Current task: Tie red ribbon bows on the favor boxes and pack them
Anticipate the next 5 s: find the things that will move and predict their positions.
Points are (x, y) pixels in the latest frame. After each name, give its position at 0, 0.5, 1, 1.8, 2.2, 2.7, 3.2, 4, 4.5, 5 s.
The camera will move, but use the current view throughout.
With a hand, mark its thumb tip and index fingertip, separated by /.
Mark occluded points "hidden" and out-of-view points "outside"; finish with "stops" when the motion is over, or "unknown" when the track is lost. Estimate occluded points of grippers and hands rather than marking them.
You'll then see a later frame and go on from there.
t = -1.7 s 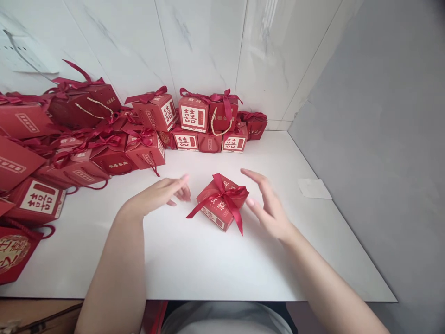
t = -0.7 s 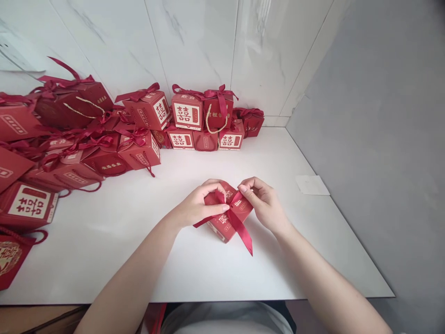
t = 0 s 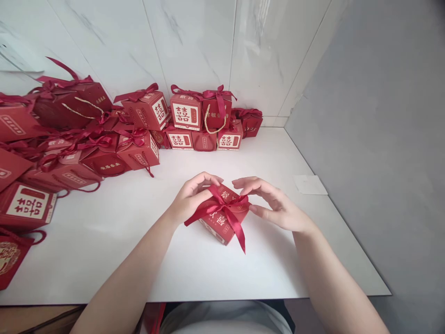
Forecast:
red favor box with ribbon bow: (224, 213) (224, 213) (223, 212) (225, 206) (224, 204) (225, 215) (227, 218) (222, 209) (219, 200) (218, 200)
left hand: (217, 189)/(220, 187) (218, 187)/(226, 184) (216, 186)/(223, 184) (208, 188)/(198, 201) (208, 185)/(210, 199) (228, 198)/(225, 182) (230, 210)/(230, 194) (225, 200)/(223, 184) (218, 189)/(215, 186) (218, 191)/(216, 183)
right hand: (252, 206)/(242, 196) (243, 201)/(240, 201) (240, 206)/(244, 209) (241, 188)/(248, 198) (240, 188)/(248, 201) (234, 194)/(242, 205) (236, 190)/(239, 202) (240, 247)/(251, 261) (228, 217)/(224, 229) (230, 224)/(234, 236)

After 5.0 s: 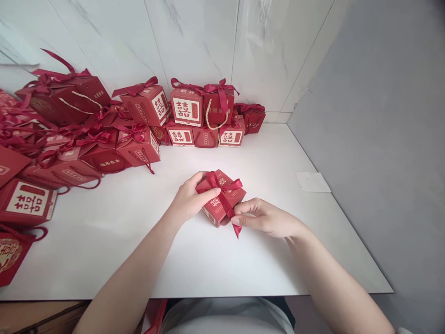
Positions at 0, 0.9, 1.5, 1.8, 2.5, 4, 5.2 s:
red favor box with ribbon bow: (220, 198) (219, 198) (217, 198) (217, 199) (216, 201) (216, 208) (218, 208)
left hand: (220, 188)/(217, 180) (202, 193)/(192, 200) (200, 208)/(199, 217) (195, 212)/(193, 221) (196, 206)/(188, 226) (215, 183)/(215, 185) (217, 184)/(221, 179)
right hand: (233, 222)/(237, 234) (224, 211)/(218, 185) (220, 211)/(216, 188) (220, 212)/(216, 188) (222, 211)/(210, 191) (230, 187)/(221, 184) (228, 185)/(219, 182)

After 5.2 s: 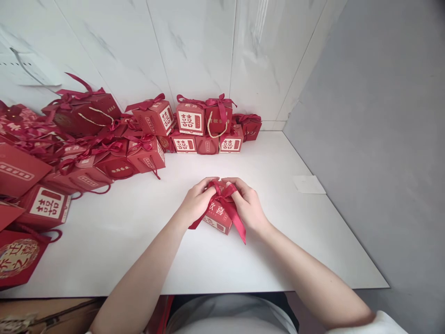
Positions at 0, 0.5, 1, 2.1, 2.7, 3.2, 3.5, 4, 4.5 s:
red favor box with ribbon bow: (220, 208) (223, 203) (223, 205) (227, 194) (227, 191) (228, 190) (225, 193) (229, 194) (230, 196)
left hand: (219, 185)/(222, 181) (216, 184)/(223, 182) (217, 179)/(221, 177) (210, 177)/(216, 169) (211, 177)/(219, 171) (216, 176)/(220, 169) (214, 174)/(220, 172) (208, 177)/(219, 166) (210, 175)/(222, 167)
right hand: (229, 186)/(221, 184) (233, 181)/(229, 179) (231, 183)/(226, 183) (238, 177)/(234, 178) (242, 178)/(239, 170) (243, 178)/(240, 169) (241, 177)/(236, 171) (239, 184)/(242, 172) (246, 184)/(245, 174)

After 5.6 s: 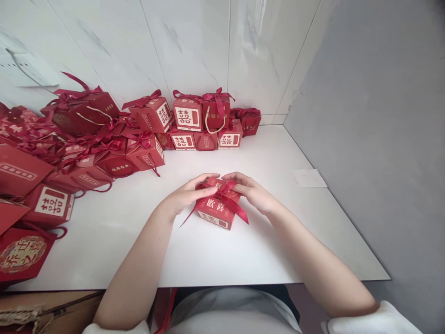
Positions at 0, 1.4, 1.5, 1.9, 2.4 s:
red favor box with ribbon bow: (218, 204) (209, 202) (209, 202) (209, 203) (213, 204)
left hand: (220, 189)/(221, 178) (204, 172)/(206, 183) (204, 172)/(207, 182) (197, 172)/(208, 172) (218, 188)/(215, 177)
right hand: (228, 185)/(224, 183) (208, 233)/(207, 239) (206, 235)/(207, 240) (220, 231)/(215, 209) (228, 183)/(230, 192)

